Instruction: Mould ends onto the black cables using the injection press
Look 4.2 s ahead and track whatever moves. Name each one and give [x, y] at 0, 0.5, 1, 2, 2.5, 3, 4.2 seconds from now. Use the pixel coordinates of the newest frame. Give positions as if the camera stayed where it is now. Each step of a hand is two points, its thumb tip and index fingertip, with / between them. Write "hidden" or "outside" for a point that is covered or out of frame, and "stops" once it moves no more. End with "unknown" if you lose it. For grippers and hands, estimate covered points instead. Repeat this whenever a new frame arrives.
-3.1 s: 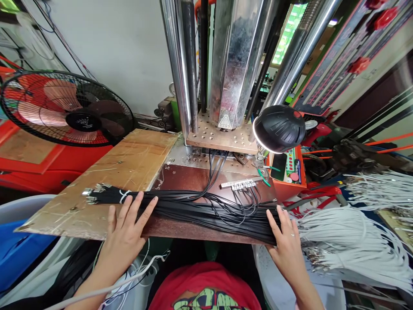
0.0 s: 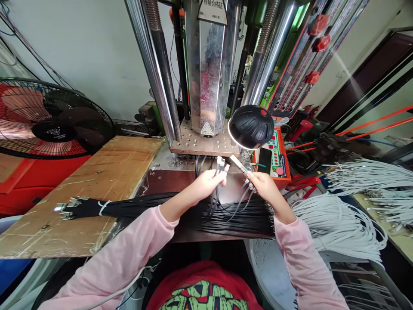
metal connector jig bar: [241, 167] [239, 174] [255, 178] [248, 186] [250, 178] [246, 185] [228, 183]
left hand: [234, 183]/[229, 195] [248, 201]/[245, 212] [229, 174]/[227, 181] [231, 194]/[230, 199] [239, 197]/[247, 199] [222, 178]/[219, 181] [223, 204]/[222, 206]
right hand: [245, 172]/[246, 184] [244, 175]/[245, 188] [256, 189]/[259, 190] [255, 193]/[252, 188] [256, 184]/[254, 180] [252, 190]/[250, 187] [248, 194]/[241, 189]

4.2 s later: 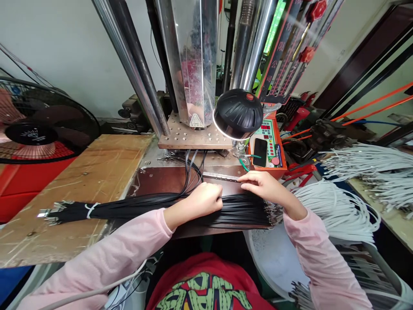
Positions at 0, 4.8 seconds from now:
bundle of black cables: [194, 215] [187, 210]
left hand: [218, 198]/[218, 200] [191, 134]/[189, 142]

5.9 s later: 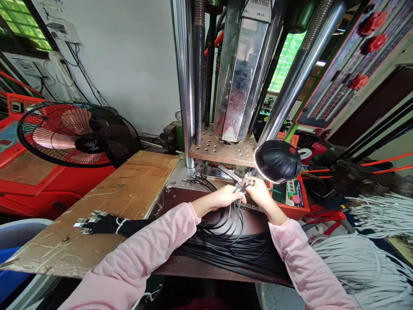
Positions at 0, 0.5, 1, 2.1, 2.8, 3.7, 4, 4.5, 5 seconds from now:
metal connector jig bar: [250, 208] [250, 208] [250, 208] [250, 208] [236, 200] stops
metal connector jig bar: [234, 177] [242, 182] [233, 182] [227, 210] [236, 221] stops
bundle of black cables: [206, 244] [199, 245] [191, 244] [194, 243] [204, 249] [198, 245] [193, 246] [194, 244] [192, 242]
left hand: [247, 196]/[246, 205] [224, 198]/[223, 206] [171, 174]/[166, 179] [171, 177]/[176, 174] [220, 235]/[218, 232] [217, 220]/[214, 223] [212, 228]/[209, 224] [212, 227]/[212, 213] [213, 217]/[217, 211]
right hand: [240, 183]/[241, 186] [244, 179]/[246, 185] [240, 188]/[245, 188] [237, 216]/[234, 210] [241, 205]/[238, 201] [263, 211]/[264, 214] [274, 206]/[274, 209] [234, 223]/[232, 219] [243, 203]/[243, 202]

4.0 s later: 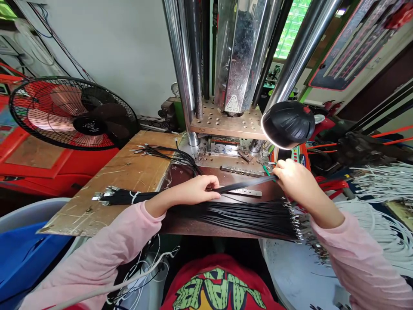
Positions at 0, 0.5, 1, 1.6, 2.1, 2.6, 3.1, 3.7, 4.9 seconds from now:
left hand: [220, 196]/[216, 193] [219, 195]/[219, 184] [220, 187]/[223, 182] [236, 182]/[231, 183] [236, 180]/[235, 183] [233, 184]/[239, 184] [234, 187]/[242, 188] [234, 189]/[239, 191] [229, 188]/[236, 190]
right hand: [279, 176]/[278, 179] [239, 193]/[238, 190] [248, 174]/[248, 174] [240, 179]/[234, 174] [248, 180]/[242, 180] [254, 188]/[251, 190] [250, 191]/[246, 192] [244, 191]/[239, 186] [252, 191]/[247, 190]

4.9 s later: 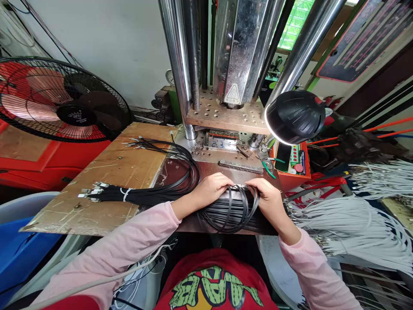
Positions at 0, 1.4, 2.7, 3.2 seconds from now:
left hand: [227, 184]/[234, 187] [223, 182]/[228, 185] [217, 183]/[220, 181] [217, 183]/[220, 181]
right hand: [251, 188]/[245, 187] [269, 199]/[255, 192] [255, 180]/[254, 179] [251, 180]/[248, 181]

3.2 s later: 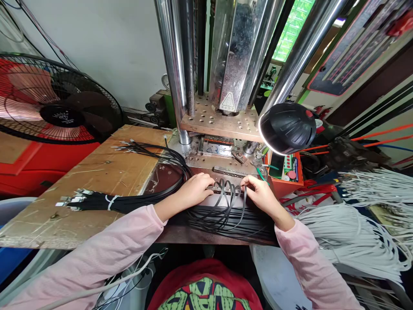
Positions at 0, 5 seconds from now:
metal connector jig bar: [231, 189] [218, 143]
left hand: [211, 190]/[213, 188] [201, 151]/[205, 140]
right hand: [245, 188]/[242, 188] [241, 159]/[238, 151]

